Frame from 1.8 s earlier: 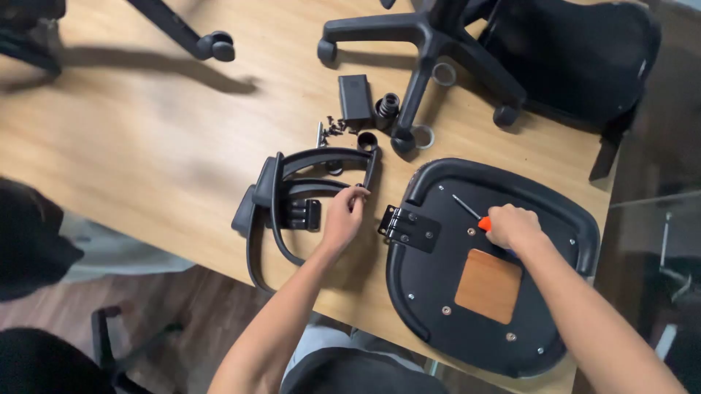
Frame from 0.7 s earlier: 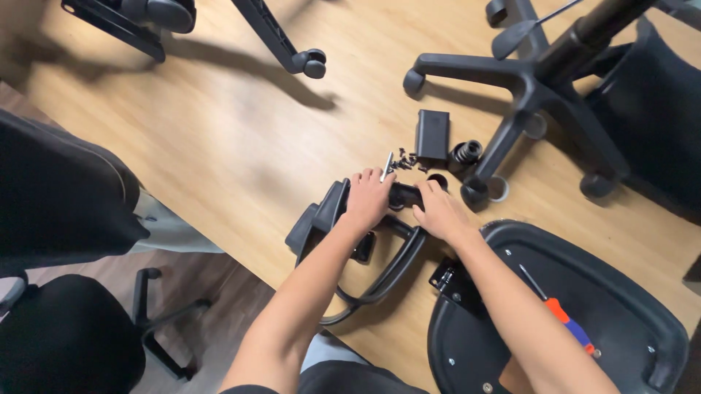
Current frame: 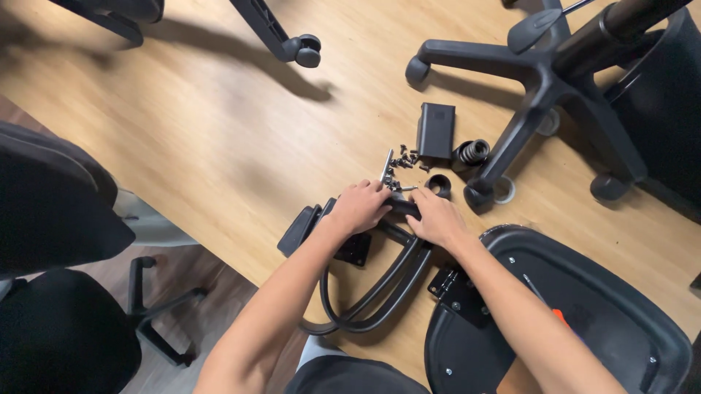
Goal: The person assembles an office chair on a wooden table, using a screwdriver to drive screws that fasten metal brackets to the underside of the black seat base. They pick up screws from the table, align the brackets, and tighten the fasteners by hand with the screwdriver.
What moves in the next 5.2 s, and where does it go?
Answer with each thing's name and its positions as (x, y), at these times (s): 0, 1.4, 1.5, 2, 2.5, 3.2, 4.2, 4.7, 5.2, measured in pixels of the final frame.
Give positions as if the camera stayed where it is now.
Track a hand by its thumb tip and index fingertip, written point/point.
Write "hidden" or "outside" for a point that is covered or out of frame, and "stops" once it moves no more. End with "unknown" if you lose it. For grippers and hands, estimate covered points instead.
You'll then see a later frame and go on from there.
black loop armrest: (370, 257) (381, 247) stops
handful of small black screws: (394, 183) (399, 171) (397, 172) (395, 176) (372, 171) (375, 172) (372, 173) (392, 172) (498, 234)
left hand: (388, 209)/(386, 195) (392, 166)/(402, 162) (390, 167)/(401, 163) (393, 172)/(399, 172) (366, 157)/(382, 156) (371, 168)/(376, 158) (365, 163)/(372, 156) (379, 161)/(395, 157) (501, 246)/(511, 233)
right hand: (409, 217)/(413, 201) (419, 174)/(413, 171) (418, 174)/(411, 170) (397, 171)/(391, 167) (403, 186)/(397, 177) (399, 162)/(399, 154) (395, 155)/(401, 151) (410, 165)/(414, 156) (526, 243)/(533, 232)

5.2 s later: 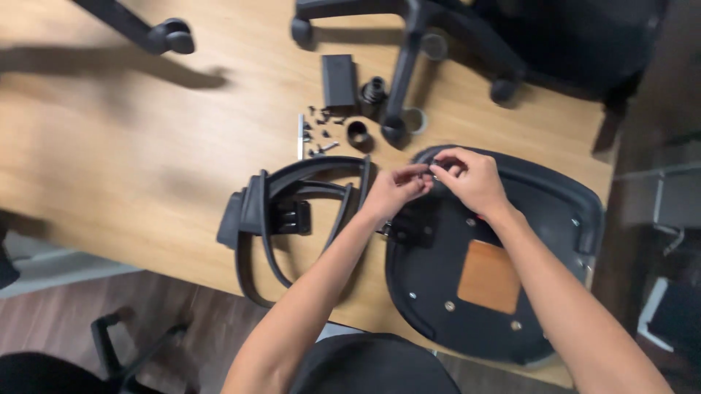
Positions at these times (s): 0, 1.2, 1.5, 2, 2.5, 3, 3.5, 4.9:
black metal hinge bracket: (290, 217) (290, 217) (290, 217) (290, 217) (334, 217) (318, 214) (323, 202) (555, 268)
handful of small black screws: (425, 175) (510, 267) (508, 268) (475, 255) (479, 268) stops
left hand: (421, 182)/(428, 168) (493, 263)/(501, 242) (491, 264)/(488, 255) (462, 256)/(467, 242) (335, 233)/(335, 210) (302, 226)/(306, 205) (311, 207)/(314, 203) (526, 248)/(526, 225)
right hand: (436, 170)/(440, 158) (502, 274)/(509, 263) (502, 267)/(505, 257) (477, 249)/(473, 242) (340, 226)/(336, 202) (321, 231)/(318, 200) (334, 203)/(328, 193) (596, 273)/(582, 274)

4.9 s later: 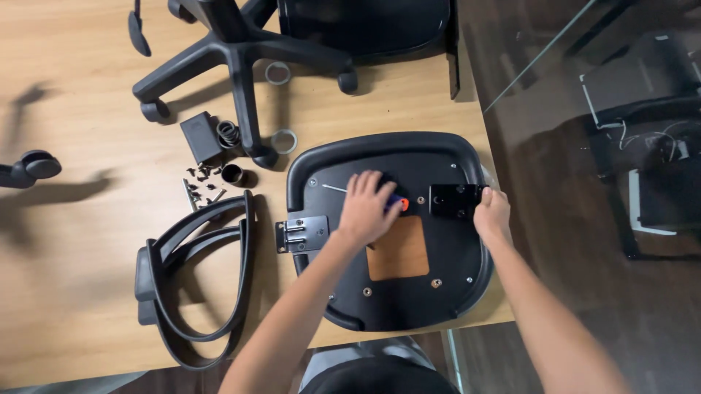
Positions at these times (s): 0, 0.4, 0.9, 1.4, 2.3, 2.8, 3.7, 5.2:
orange and blue screwdriver: (372, 197) (366, 199) (371, 206) (367, 215) (423, 239) (433, 225) (433, 226) (441, 237)
black seat base: (391, 230) (389, 232) (370, 236) (361, 240) stops
black metal hinge bracket: (456, 201) (451, 201) (434, 211) (434, 224) (441, 228) (446, 227) (447, 230) (442, 228)
small black screw: hidden hidden hidden (345, 235) (345, 235) (345, 235) (337, 232) (432, 221)
left hand: (397, 201)/(388, 182) (407, 209)/(403, 192) (413, 224)/(414, 209) (408, 231)/(406, 214) (442, 280)/(458, 268) (438, 271)/(445, 262) (439, 272)/(443, 258) (429, 241)/(426, 217)
right hand: (489, 188)/(483, 194) (480, 190)/(476, 196) (461, 197)/(457, 204) (462, 209)/(456, 218) (460, 213)/(454, 220) (462, 213)/(468, 205) (339, 232)/(338, 227) (432, 229)/(431, 219)

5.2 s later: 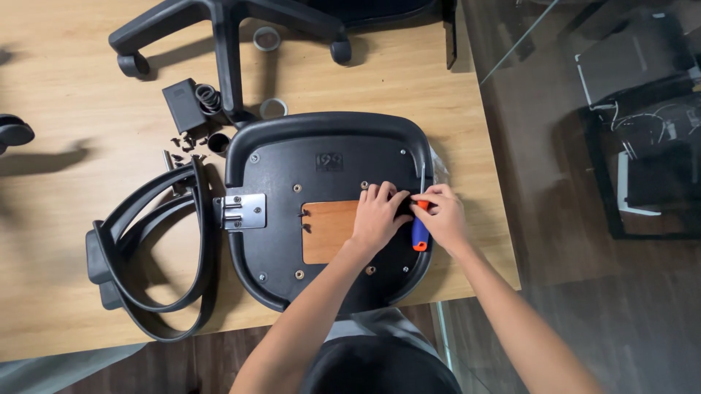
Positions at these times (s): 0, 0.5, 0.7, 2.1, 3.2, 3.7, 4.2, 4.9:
orange and blue screwdriver: (421, 216) (418, 214) (418, 212) (461, 206) (462, 199) (455, 202) (448, 199) (421, 198)
left hand: (408, 218)/(406, 194) (408, 207)/(407, 198) (404, 201)/(404, 198) (403, 202)/(404, 200) (405, 221)/(399, 184) (402, 218)/(397, 182) (405, 207)/(404, 199) (403, 219)/(397, 184)
right hand: (412, 207)/(413, 197) (412, 211)/(410, 196) (410, 215)/(411, 194) (448, 220)/(435, 201) (449, 212)/(447, 205) (437, 217)/(437, 202) (435, 212)/(430, 193) (448, 212)/(430, 188)

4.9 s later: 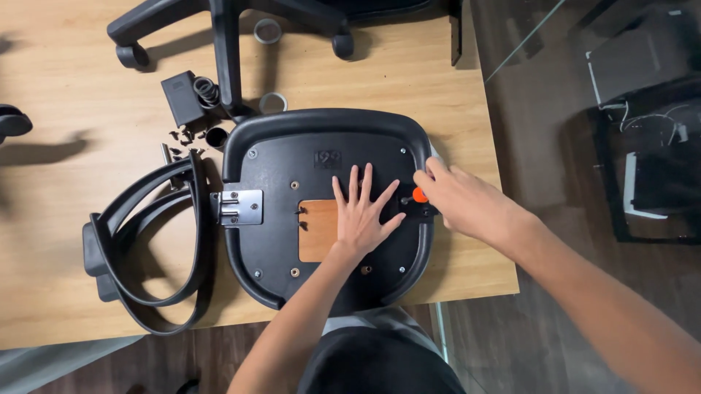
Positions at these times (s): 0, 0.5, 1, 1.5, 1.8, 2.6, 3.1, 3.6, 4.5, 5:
right hand: (449, 209)/(430, 186) (428, 200)/(438, 179) (420, 171)/(440, 168) (409, 179)/(434, 179) (433, 191)/(444, 181) (422, 183)/(444, 181) (456, 185)/(454, 171) (433, 181)/(445, 176) (450, 200)/(448, 177) (441, 202)/(436, 177)

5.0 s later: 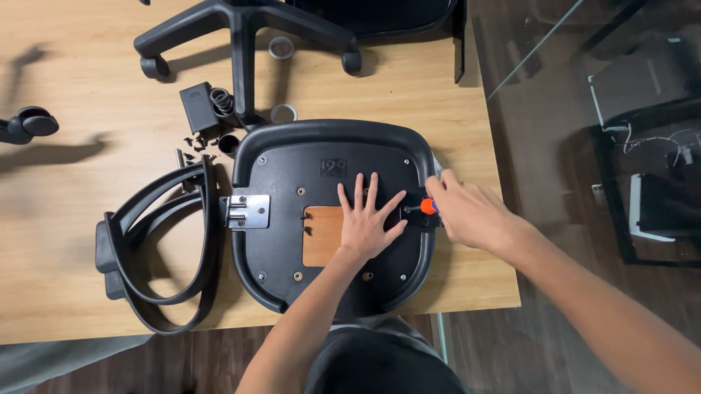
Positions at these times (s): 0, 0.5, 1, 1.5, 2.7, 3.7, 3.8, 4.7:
right hand: (442, 211)/(438, 187) (452, 208)/(447, 186) (438, 219)/(449, 194) (426, 179)/(447, 173) (428, 204)/(440, 180) (418, 184)/(434, 176) (425, 181)/(440, 176) (414, 185)/(426, 173)

